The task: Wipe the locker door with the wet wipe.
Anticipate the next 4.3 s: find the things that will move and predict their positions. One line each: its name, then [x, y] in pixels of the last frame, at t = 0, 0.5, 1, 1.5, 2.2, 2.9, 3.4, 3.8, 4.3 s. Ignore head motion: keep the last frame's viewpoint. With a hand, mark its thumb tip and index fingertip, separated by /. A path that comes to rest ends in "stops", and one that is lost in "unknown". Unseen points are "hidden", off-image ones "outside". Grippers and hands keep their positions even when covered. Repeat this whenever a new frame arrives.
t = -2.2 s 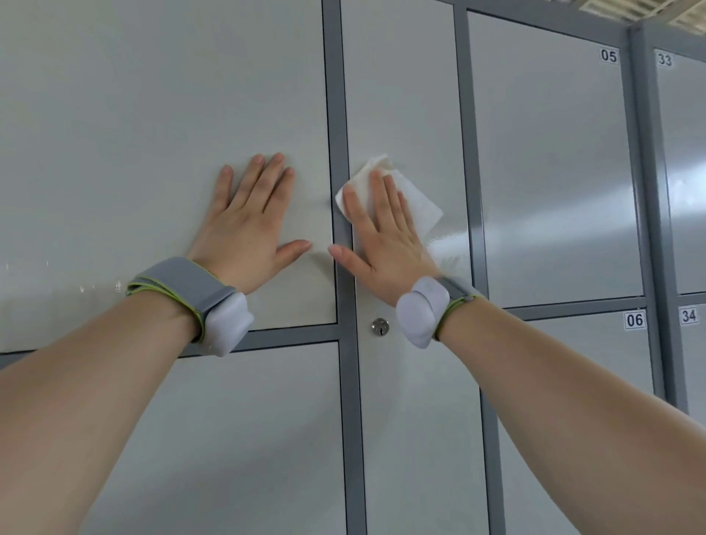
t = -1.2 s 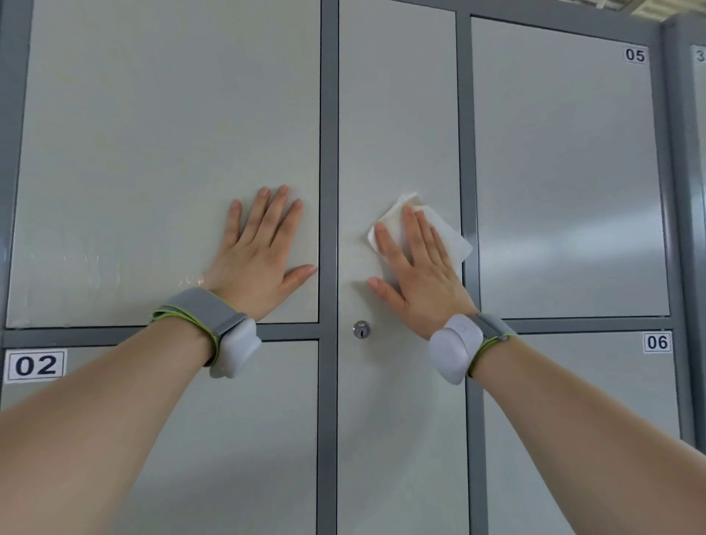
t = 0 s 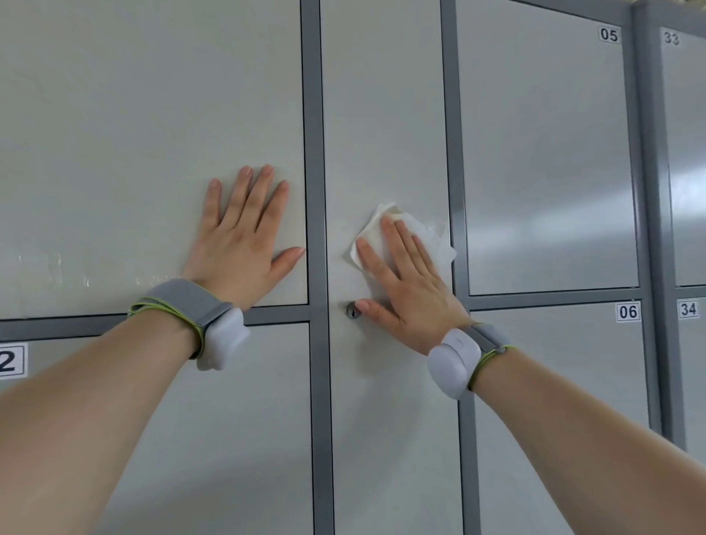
white wet wipe: [399, 244] [427, 235] [442, 200] [450, 235] [428, 220] [385, 208] [368, 211] [369, 266] [370, 246]
left hand: [300, 240]/[275, 182] [300, 240]/[276, 181] [299, 241]/[275, 182] [299, 241]/[274, 180] [297, 242]/[275, 185] [276, 250]/[263, 187] [256, 261]/[245, 202] [256, 270]/[245, 214] [267, 278]/[255, 222]
right hand: [356, 293]/[359, 236] [375, 270]/[394, 217] [394, 225]/[408, 176] [401, 260]/[420, 208] [378, 248]/[394, 197] [323, 243]/[344, 191] [314, 251]/[328, 194] [322, 327]/[328, 263] [320, 302]/[329, 237]

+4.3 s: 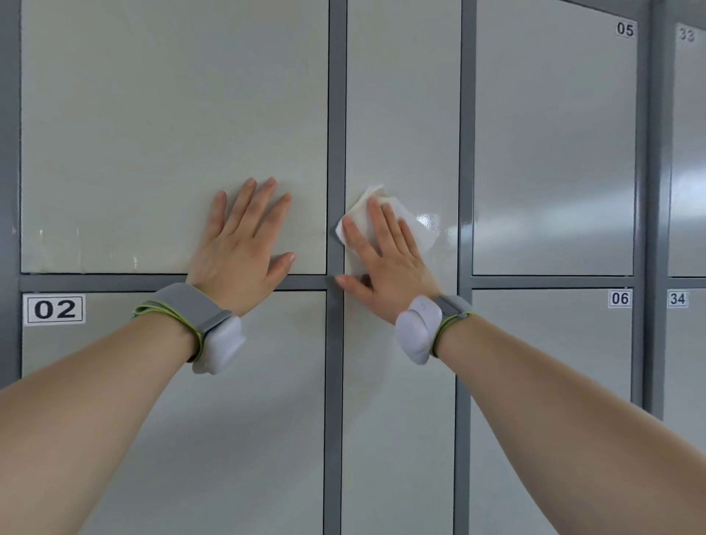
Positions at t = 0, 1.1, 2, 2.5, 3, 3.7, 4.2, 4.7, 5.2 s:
white wet wipe: [385, 225] [424, 253] [447, 268] [455, 276] [459, 298] [437, 283] [408, 314] [395, 316] [377, 297]
left hand: [292, 250]/[281, 198] [310, 265]/[298, 217] [310, 265]/[300, 218] [308, 265]/[300, 218] [308, 265]/[299, 218] [313, 271]/[301, 221] [265, 277]/[261, 225] [265, 284]/[260, 233] [264, 288]/[261, 236]
right hand: [338, 272]/[347, 215] [376, 289]/[391, 235] [398, 301]/[417, 250] [404, 304]/[428, 255] [410, 328]/[436, 277] [386, 313]/[409, 262] [356, 348]/[381, 295] [337, 349]/[371, 296] [321, 330]/[351, 279]

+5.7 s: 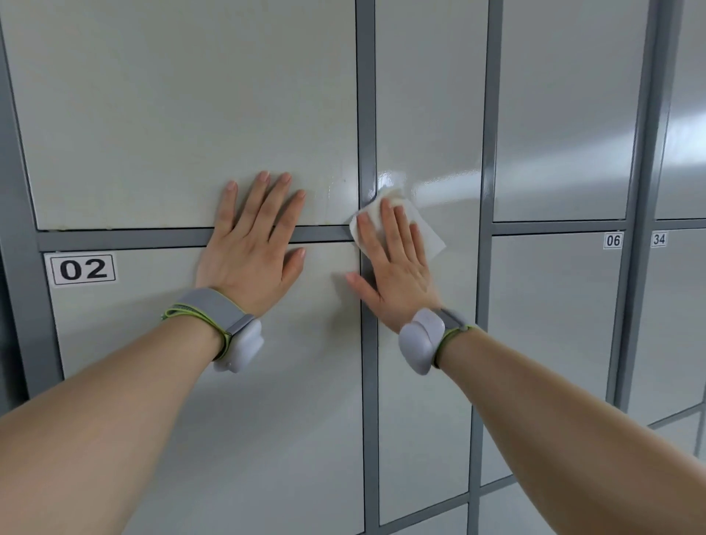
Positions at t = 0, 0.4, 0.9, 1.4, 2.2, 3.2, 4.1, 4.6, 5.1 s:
white wet wipe: [396, 228] [394, 243] [409, 280] [439, 280] [461, 277] [473, 250] [450, 305] [416, 276] [416, 289]
left hand: [299, 240]/[292, 188] [298, 241]/[293, 189] [298, 240]/[294, 189] [297, 239]/[292, 188] [315, 250]/[306, 199] [333, 281]/[332, 230] [332, 284]/[331, 232] [288, 318]/[293, 263] [288, 323]/[289, 266]
right hand: [344, 267]/[367, 211] [353, 279]/[364, 229] [370, 319]/[380, 269] [390, 310]/[412, 259] [409, 305]/[436, 252] [421, 264]/[452, 224] [396, 336]/[421, 279] [365, 308]/[391, 255] [364, 325]/[386, 269]

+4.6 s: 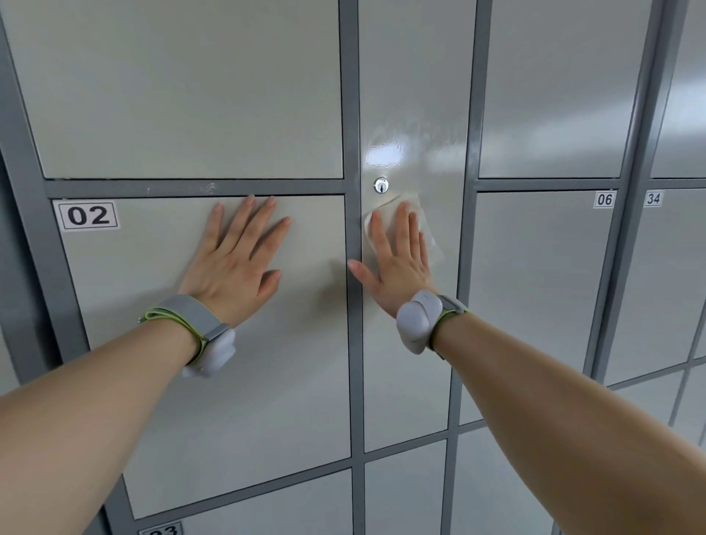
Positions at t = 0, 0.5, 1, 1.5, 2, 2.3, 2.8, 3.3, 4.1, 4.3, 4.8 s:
white wet wipe: [399, 229] [398, 242] [399, 278] [406, 242] [406, 249] [401, 278] [388, 260] [398, 277] [411, 289] [418, 321] [432, 321]
left hand: [277, 267]/[282, 216] [278, 271]/[278, 218] [278, 272]/[278, 219] [278, 272]/[278, 218] [283, 275]/[278, 218] [283, 276]/[278, 219] [285, 277]/[278, 219] [289, 282]/[280, 225] [290, 288]/[282, 233] [290, 293]/[284, 238] [290, 296]/[287, 242]
right hand: [350, 259]/[376, 209] [349, 275]/[372, 223] [359, 316]/[376, 265] [357, 269]/[386, 221] [361, 266]/[387, 224] [354, 305]/[380, 257] [341, 290]/[363, 242] [359, 307]/[375, 261] [370, 312]/[394, 268] [379, 346]/[407, 301] [387, 334]/[418, 294]

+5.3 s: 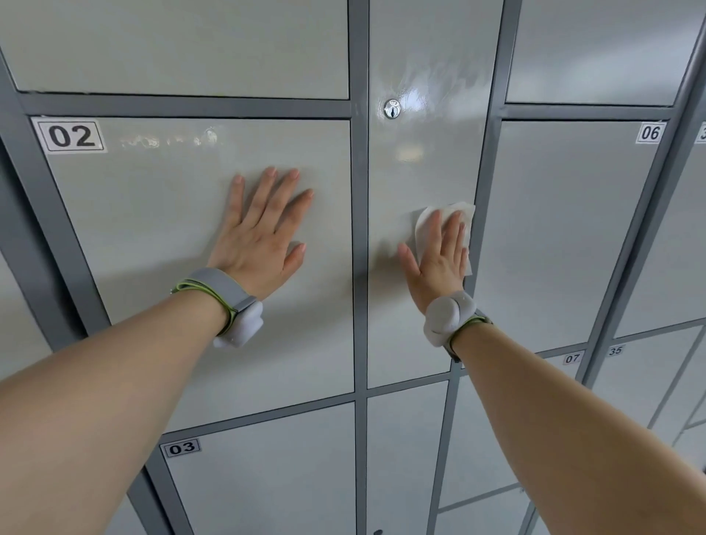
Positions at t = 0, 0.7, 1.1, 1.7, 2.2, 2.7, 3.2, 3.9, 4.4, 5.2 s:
white wet wipe: [445, 235] [457, 241] [460, 233] [434, 257] [415, 277] [400, 305] [391, 319] [385, 337] [385, 345] [385, 328]
left hand: [301, 239]/[303, 188] [307, 253]/[310, 194] [308, 252]/[310, 194] [308, 255]/[309, 195] [303, 261]/[308, 198] [306, 265]/[311, 201] [294, 282]/[308, 221] [293, 290]/[308, 233] [298, 295]/[312, 238] [299, 297]/[312, 240]
right hand: [400, 242]/[440, 208] [413, 250]/[456, 218] [415, 234]/[458, 206] [387, 260]/[434, 230] [365, 288]/[410, 252] [347, 319]/[393, 283] [346, 340]/[381, 299] [343, 357]/[380, 313] [344, 367]/[382, 324] [342, 350]/[380, 309]

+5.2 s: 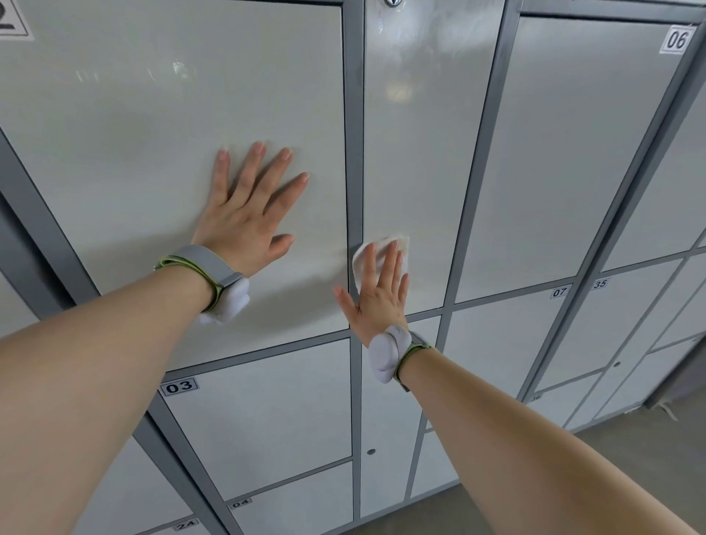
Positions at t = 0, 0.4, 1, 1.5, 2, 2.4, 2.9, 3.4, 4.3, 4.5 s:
white wet wipe: [382, 263] [391, 286] [398, 283] [407, 270] [410, 243] [428, 271] [427, 287] [440, 270] [440, 280] [437, 285]
right hand: [337, 285]/[376, 243] [344, 302]/[387, 265] [351, 297]/[396, 262] [360, 280]/[403, 248] [365, 256]/[407, 221] [386, 275]/[426, 250] [387, 292]/[427, 268] [396, 276]/[438, 252] [401, 277]/[441, 265] [391, 283]/[435, 268]

